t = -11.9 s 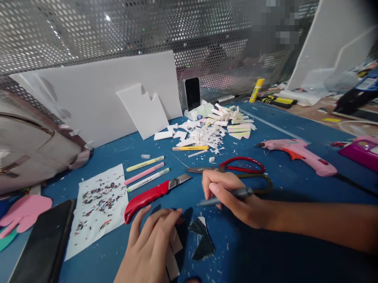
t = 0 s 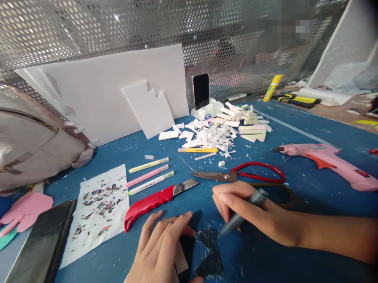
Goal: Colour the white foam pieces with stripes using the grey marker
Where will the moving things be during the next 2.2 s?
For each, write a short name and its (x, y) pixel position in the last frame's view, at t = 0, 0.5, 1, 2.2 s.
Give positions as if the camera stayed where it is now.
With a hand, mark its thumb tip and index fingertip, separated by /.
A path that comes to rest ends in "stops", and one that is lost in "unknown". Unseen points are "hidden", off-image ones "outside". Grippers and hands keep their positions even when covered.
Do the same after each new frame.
grey marker: (242, 214) (253, 209) (283, 254) (229, 215)
dark grey notched foam piece: hidden hidden (196, 238) (203, 230)
right hand: (220, 195)/(234, 223) (234, 185)/(239, 214) (265, 242)/(263, 258) (220, 261)/(210, 221)

